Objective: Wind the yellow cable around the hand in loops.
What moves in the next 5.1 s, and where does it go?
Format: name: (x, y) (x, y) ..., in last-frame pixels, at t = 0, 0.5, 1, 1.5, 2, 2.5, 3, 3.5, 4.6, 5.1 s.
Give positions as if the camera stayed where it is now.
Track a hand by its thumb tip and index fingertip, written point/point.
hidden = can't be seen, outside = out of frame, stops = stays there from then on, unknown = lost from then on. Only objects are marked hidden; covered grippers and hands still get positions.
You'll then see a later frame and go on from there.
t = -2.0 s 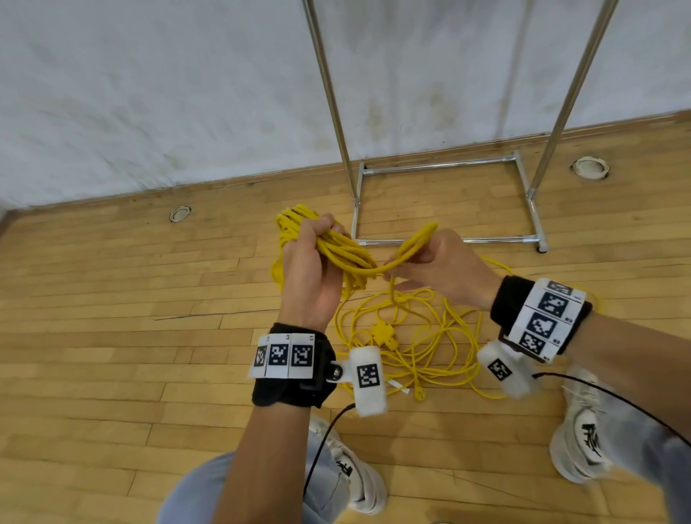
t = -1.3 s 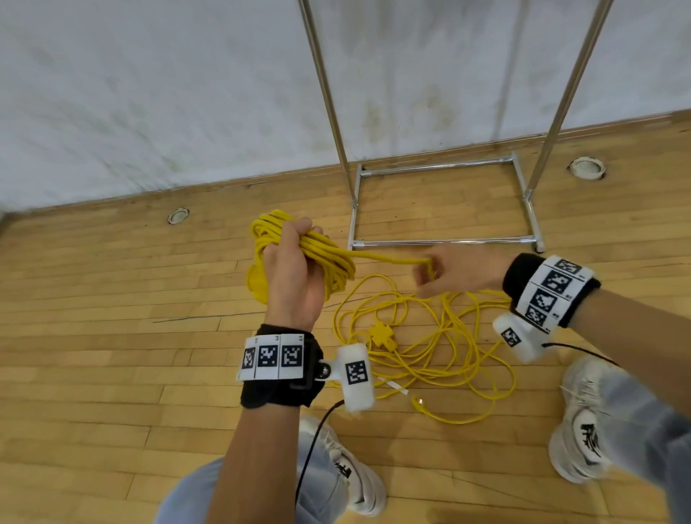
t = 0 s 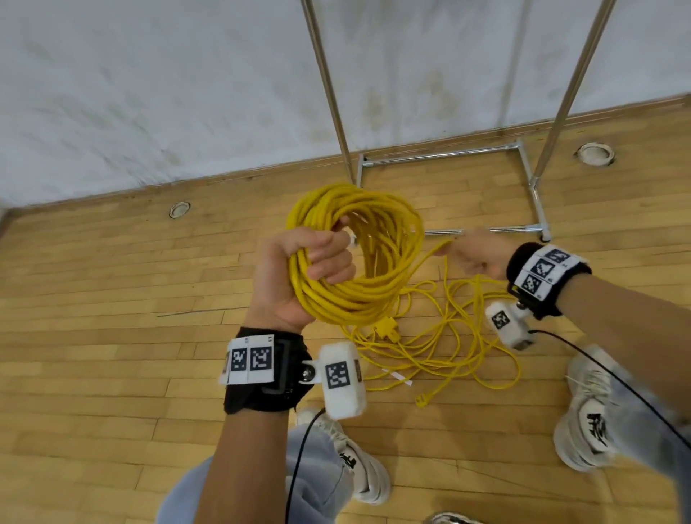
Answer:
thick yellow extension cable: (356, 254) (372, 280) (365, 268) (353, 267) (354, 251) (321, 245) (346, 249) (390, 290) (384, 281) (393, 288)
left hand: (349, 240)/(356, 228) (388, 284)/(379, 283) (365, 244)/(365, 252) (341, 239)/(344, 240) (333, 215)/(361, 234) (302, 231)/(294, 232) (322, 247)/(327, 222) (376, 306)/(379, 271) (369, 265)/(384, 244) (375, 273)/(391, 252)
right hand: (433, 255)/(445, 257) (404, 219)/(398, 242) (392, 240)/(382, 263) (381, 256)/(377, 279) (380, 274)/(376, 295) (381, 300)/(418, 324) (425, 258)/(465, 259) (431, 193)/(465, 210) (405, 259)/(395, 229) (400, 271)/(409, 233)

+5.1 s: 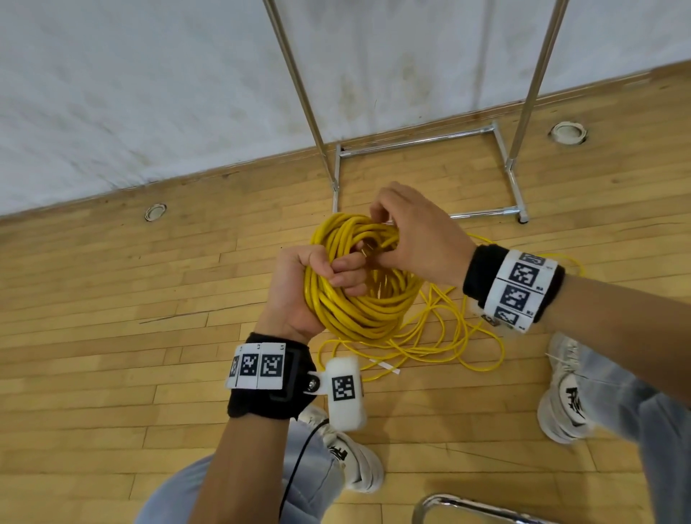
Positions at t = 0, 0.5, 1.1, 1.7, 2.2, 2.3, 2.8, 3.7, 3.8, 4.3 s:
thick yellow extension cable: (362, 281) (348, 264) (360, 272) (354, 270) (362, 279) (357, 273) (308, 233) (290, 216) (291, 215) (315, 214)
left hand: (339, 267)/(357, 245) (320, 256)/(339, 227) (339, 258)/(359, 236) (334, 259)/(352, 233) (346, 265)/(363, 242) (338, 259)/(354, 236) (264, 246)/(260, 247) (240, 237)/(243, 237) (242, 237)/(242, 236) (279, 221)/(269, 218)
right hand: (370, 263)/(377, 224) (371, 215)/(394, 196) (374, 244)/(373, 249) (377, 264)/(382, 272) (382, 284)/(389, 291) (381, 271)/(374, 283) (396, 307)/(391, 306) (398, 378)/(408, 385) (416, 379)/(426, 378) (348, 259)/(353, 283)

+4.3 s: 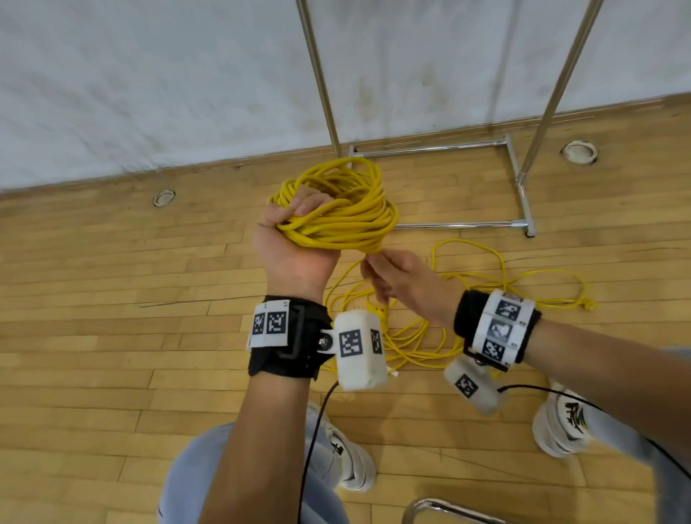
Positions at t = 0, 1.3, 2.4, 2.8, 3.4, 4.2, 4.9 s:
thick yellow extension cable: (340, 208) (336, 230) (341, 245) (348, 250) (350, 255) (328, 232) (314, 226)
left hand: (307, 212)/(296, 209) (327, 197)/(329, 199) (334, 228)/(335, 216) (348, 234)/(348, 221) (337, 231)/(338, 221) (295, 214)/(289, 222) (281, 214)/(276, 220)
right hand: (367, 256)/(370, 279) (383, 281)/(428, 314) (461, 157)/(477, 200) (444, 150)/(444, 212) (388, 254)/(376, 219) (390, 259)/(397, 247) (378, 335)/(377, 341)

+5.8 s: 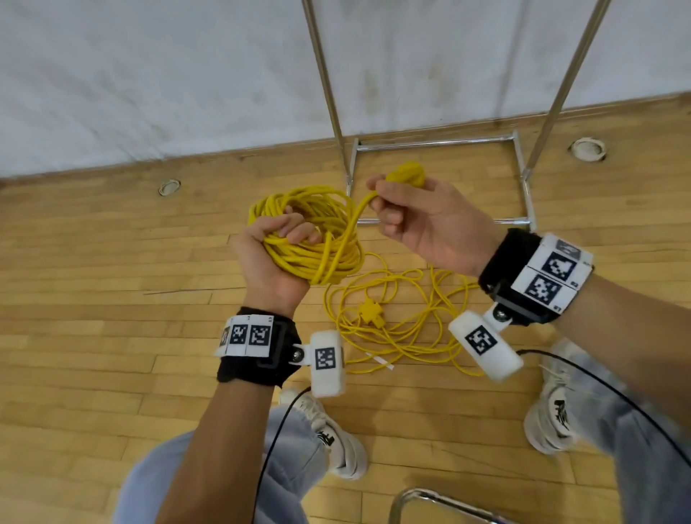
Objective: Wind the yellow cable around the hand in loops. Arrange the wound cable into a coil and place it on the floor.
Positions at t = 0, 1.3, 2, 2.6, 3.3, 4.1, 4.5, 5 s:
thick yellow extension cable: (313, 236) (348, 238) (378, 240) (414, 228) (421, 208) (428, 208) (423, 216) (420, 228)
left hand: (293, 223)/(290, 215) (327, 233)/(332, 213) (357, 250)/(365, 223) (392, 232)/(413, 218) (357, 203)/(369, 219) (293, 179)/(310, 171) (287, 155)/(311, 162) (263, 145)/(291, 160)
right hand: (376, 190)/(370, 188) (357, 233)/(404, 198) (376, 251)/(377, 245) (415, 236)/(414, 234) (433, 214)/(441, 201) (426, 211)/(438, 200) (441, 199)/(450, 183) (434, 216)/(449, 192)

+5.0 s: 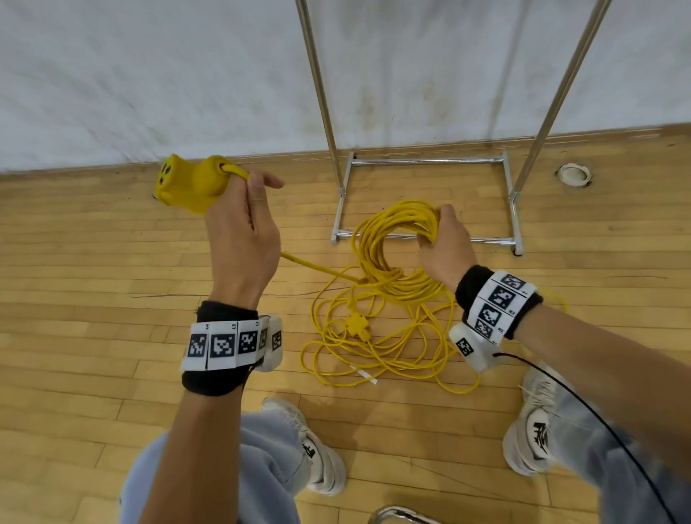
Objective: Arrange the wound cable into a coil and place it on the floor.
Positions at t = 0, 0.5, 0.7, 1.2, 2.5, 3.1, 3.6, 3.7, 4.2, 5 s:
thick yellow extension cable: (399, 252) (402, 264) (402, 269) (395, 261) (383, 267) (391, 251) (386, 243) (400, 238) (397, 247) (391, 262)
left hand: (247, 170)/(275, 183) (385, 247)/(357, 274) (375, 246)/(360, 266) (365, 230)/(354, 252) (367, 273)/(376, 265) (296, 230)/(319, 219) (336, 281)/(342, 288) (329, 257)/(311, 280) (309, 242)/(304, 235) (281, 228)/(265, 216)
right hand: (417, 238)/(432, 216) (406, 245)/(422, 230) (406, 248)/(423, 230) (400, 241)/(403, 246) (381, 239)/(376, 242) (400, 224)/(403, 227) (397, 217)/(390, 218) (410, 211)/(403, 215) (408, 218)/(418, 231) (403, 236)/(408, 247)

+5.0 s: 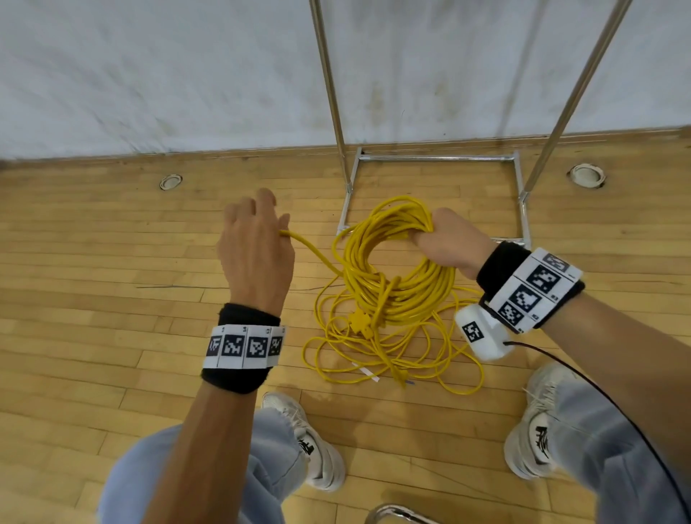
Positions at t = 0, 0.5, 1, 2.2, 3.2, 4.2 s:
thick yellow extension cable: (397, 260) (385, 265) (397, 263) (384, 256) (277, 221) (359, 244)
left hand: (286, 222)/(270, 210) (311, 197)/(307, 177) (371, 241)/(365, 237) (373, 244)/(355, 237) (265, 229)/(257, 221) (351, 249)/(332, 237)
right hand: (411, 233)/(416, 245) (400, 240)/(399, 244) (407, 236)/(411, 246) (395, 222)/(409, 224) (336, 306)/(318, 274) (381, 266)/(382, 258)

